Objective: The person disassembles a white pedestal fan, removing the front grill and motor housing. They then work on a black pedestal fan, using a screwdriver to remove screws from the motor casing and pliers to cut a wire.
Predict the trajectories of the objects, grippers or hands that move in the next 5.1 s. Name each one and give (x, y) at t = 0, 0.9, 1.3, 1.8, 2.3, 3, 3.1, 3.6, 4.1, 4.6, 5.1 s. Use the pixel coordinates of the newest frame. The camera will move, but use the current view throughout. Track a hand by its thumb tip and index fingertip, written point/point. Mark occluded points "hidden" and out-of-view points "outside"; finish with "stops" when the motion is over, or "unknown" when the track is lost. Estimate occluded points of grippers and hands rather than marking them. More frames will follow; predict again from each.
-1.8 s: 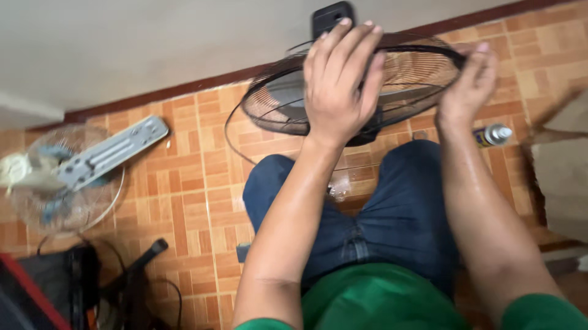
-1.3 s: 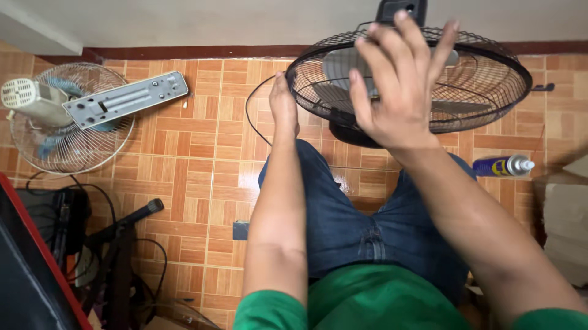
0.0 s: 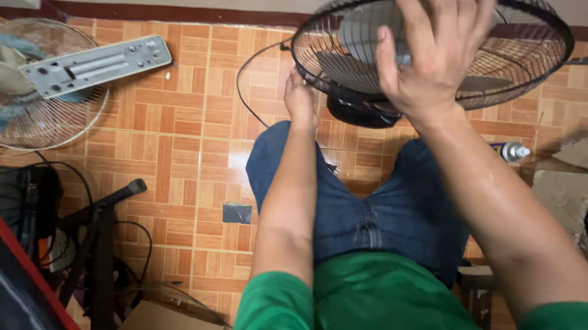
black pedestal fan: (413, 60) (404, 49) (397, 53) (400, 52) (393, 50) (411, 55) (409, 56) (405, 54) (409, 59) (430, 52) (424, 59)
left hand: (292, 71)/(304, 65) (322, 70)/(334, 68) (332, 78)/(342, 75) (336, 78)/(340, 76) (304, 82)/(320, 77) (361, 10)/outside outside outside outside (301, 13)/outside (288, 36)/(292, 29)
right hand: (394, 38)/outside (381, 76)/(366, 65) (387, 85)/(373, 82) (422, 74)/(400, 60) (452, 65)/(431, 54) (479, 86)/(459, 71) (471, 90)/(451, 79) (462, 88)/(445, 77) (461, 89)/(447, 80) (573, 61)/outside (566, 50)/outside

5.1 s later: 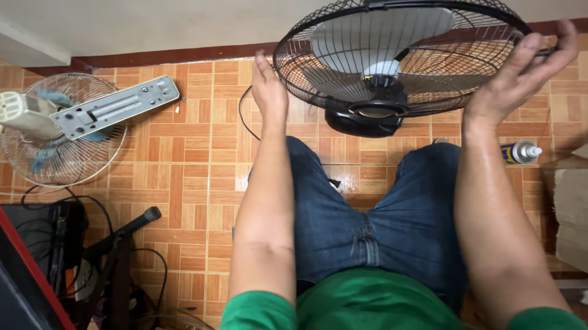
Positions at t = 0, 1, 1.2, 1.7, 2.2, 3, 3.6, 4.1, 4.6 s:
black pedestal fan: (390, 66) (383, 74) (380, 72) (377, 67) (368, 64) (369, 56) (353, 63) (320, 63) (314, 80)
black plastic motor cover: hidden hidden hidden hidden hidden hidden hidden (373, 40) (371, 66)
left hand: (258, 57)/(264, 50) (280, 98)/(296, 85) (298, 102)/(309, 94) (292, 97)/(310, 91) (294, 99)/(322, 87) (321, 99)/(347, 85) (293, 103)/(311, 104) (325, 60)/(254, 13) (288, 57)/(250, 15)
right hand: (532, 44)/(559, 27) (532, 59)/(560, 39) (537, 61)/(573, 38) (537, 57)/(570, 33) (514, 53)/(556, 32) (509, 23)/(514, 14) (473, 61)/(478, 40) (316, 159)/(336, 105) (365, 98)/(391, 51)

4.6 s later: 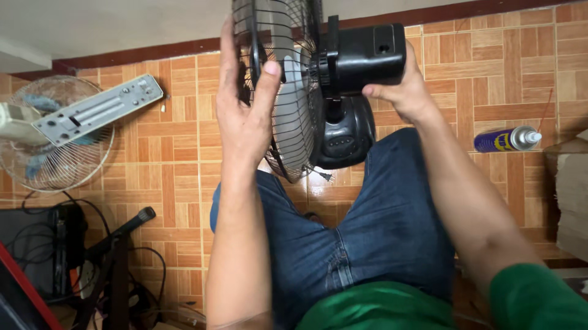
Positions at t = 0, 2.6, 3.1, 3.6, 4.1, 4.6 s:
black pedestal fan: (308, 82) (336, 59) (323, 84) (326, 104) (330, 108) (326, 112)
black plastic motor cover: (369, 57) (387, 44) (334, 72) (321, 98) (322, 104) (307, 110)
left hand: (274, 70)/(228, 24) (270, 2)/outside (259, 97)/(237, 102) (307, 99)/(294, 85) (315, 99)/(311, 83) (423, 103)/(422, 98)
right hand: (365, 93)/(390, 38) (367, 87)/(419, 27) (351, 105)/(338, 45) (339, 121)/(320, 76) (337, 126)/(315, 84) (471, 122)/(469, 119)

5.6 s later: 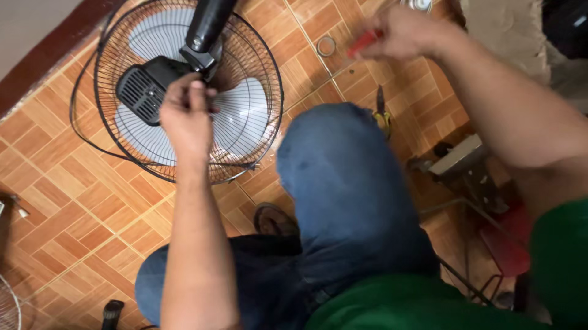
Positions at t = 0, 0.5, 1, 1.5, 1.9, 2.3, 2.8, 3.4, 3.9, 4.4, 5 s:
red-handled screwdriver: (360, 46) (127, 98) (122, 117) (120, 105) (131, 95) (136, 100) (133, 100) (118, 119) (125, 125) (131, 113) (126, 127)
left hand: (199, 81)/(200, 74) (160, 111)/(152, 104) (158, 109)/(153, 100) (152, 116)/(145, 105) (160, 116)/(163, 107) (163, 117)/(168, 108) stops
right hand: (362, 59)/(360, 42) (125, 101)/(132, 89) (110, 109)/(117, 105) (112, 121)/(123, 100) (132, 108)/(129, 91) (138, 99)/(125, 94) (133, 99)/(130, 94) (116, 117)/(104, 114) (114, 127)/(102, 115) (126, 120)/(100, 103) (113, 129)/(90, 109)

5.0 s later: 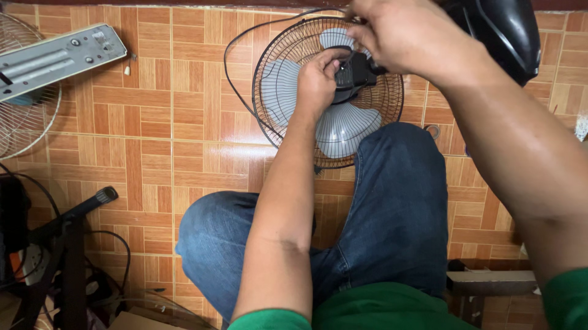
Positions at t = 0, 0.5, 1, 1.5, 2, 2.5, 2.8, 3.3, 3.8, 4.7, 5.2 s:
black plastic motor cover: (350, 72) (350, 72) (350, 72) (350, 72) (350, 72) (350, 72) (350, 72) (350, 72) (350, 72) (329, 59) (340, 47)
red-handled screwdriver: (356, 41) (356, 45) (363, 35) (364, 34) (373, 23) hidden hidden hidden hidden hidden hidden
left hand: (336, 62)/(346, 53) (336, 62)/(344, 52) (336, 63)/(345, 53) (335, 63)/(344, 52) (341, 67)/(348, 52) (341, 55)/(339, 32) (382, 49)/(381, 12) (442, 93)/(445, 80) (446, 107)/(447, 99) (334, 98)/(295, 75) (335, 108)/(307, 65)
right hand: (350, 36)/(346, 11) (347, 37)/(345, 18) (354, 40)/(353, 19) (355, 38)/(345, 13) (369, 26)/(371, 12) outside/(406, 4) (390, 47)/(389, 40) (472, 108)/(475, 107) (451, 128)/(454, 125) (326, 94)/(323, 12) (342, 81)/outside

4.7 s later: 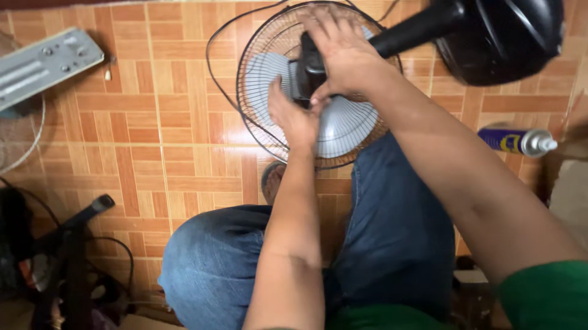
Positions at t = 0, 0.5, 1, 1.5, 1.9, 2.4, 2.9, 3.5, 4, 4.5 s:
black plastic motor cover: (317, 62) (326, 51) (455, 70) (461, 123) (458, 165) (472, 165) (537, 165) (553, 175) (553, 175) hidden
red-handled screwdriver: hidden hidden hidden hidden (449, 133) (449, 133) (449, 133) (466, 125) (398, 55) (277, 70)
left hand: (327, 103)/(283, 81) (330, 111)/(296, 68) (337, 111)/(289, 68) (327, 59)/(321, 57) (331, 37)/(321, 44) (418, 52)/(416, 38) (484, 85)/(481, 74) (498, 96)/(492, 86) (384, 54)/(372, 43) (250, 72)/(257, 71)
right hand: (315, 102)/(305, 13) (331, 88)/outside (439, 97)/(509, 24) (437, 140)/(492, 97) (454, 186)/(467, 144) (449, 187)/(485, 145) (507, 174)/(573, 156) (453, 132)/(465, 133) (403, 73)/(407, 49) (326, 96)/(333, 41)

